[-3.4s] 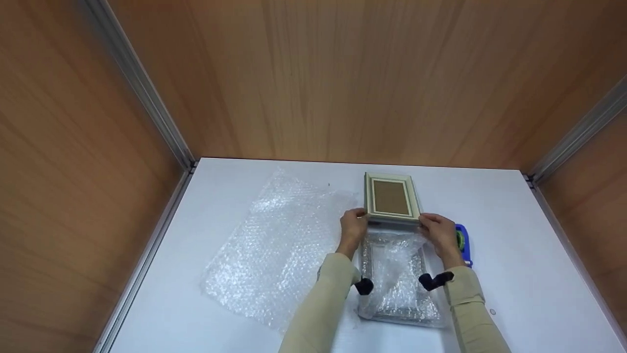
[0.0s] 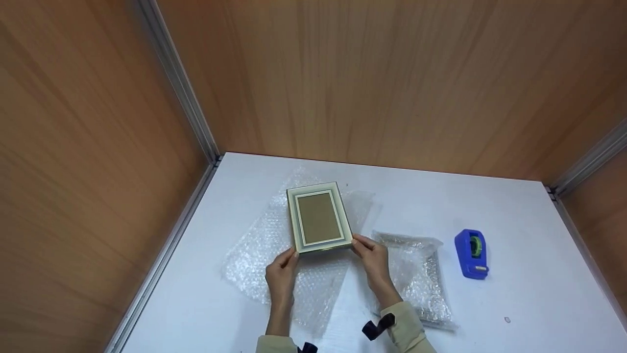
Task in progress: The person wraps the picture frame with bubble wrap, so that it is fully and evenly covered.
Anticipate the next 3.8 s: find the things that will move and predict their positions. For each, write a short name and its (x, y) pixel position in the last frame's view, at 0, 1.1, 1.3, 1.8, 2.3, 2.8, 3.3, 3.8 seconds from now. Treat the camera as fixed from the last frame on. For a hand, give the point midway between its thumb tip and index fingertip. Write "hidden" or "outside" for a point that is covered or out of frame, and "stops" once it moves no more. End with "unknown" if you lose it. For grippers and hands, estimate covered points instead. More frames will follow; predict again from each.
cream picture frame with brown center: (318, 219) (308, 230) stops
left hand: (292, 250) (281, 260) (281, 260) (281, 261) (281, 263) (280, 254) stops
right hand: (348, 238) (335, 246) (334, 246) (334, 248) (332, 249) (336, 245) (359, 214) (360, 211)

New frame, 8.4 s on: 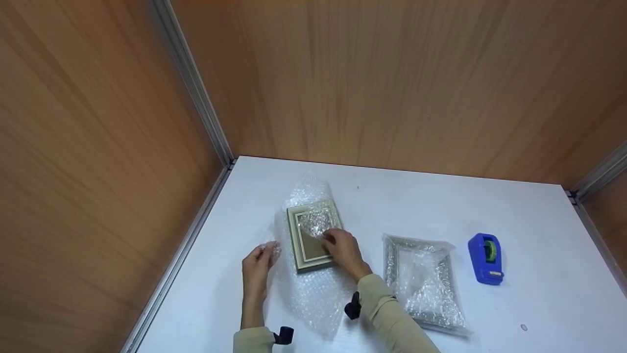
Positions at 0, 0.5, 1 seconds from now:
left hand: (269, 245) (290, 236) (311, 236)

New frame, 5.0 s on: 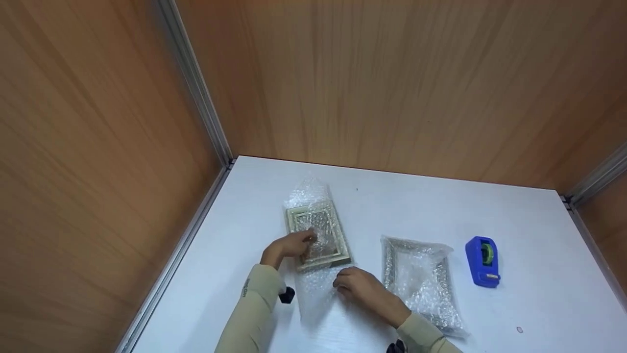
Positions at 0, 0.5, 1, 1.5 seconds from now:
clear bubble wrap sheet: (317, 248) (316, 238) (315, 231) (314, 230)
left hand: (309, 240) (309, 237) (308, 226) (298, 218)
right hand: (332, 288) (326, 266) (322, 247) (321, 240)

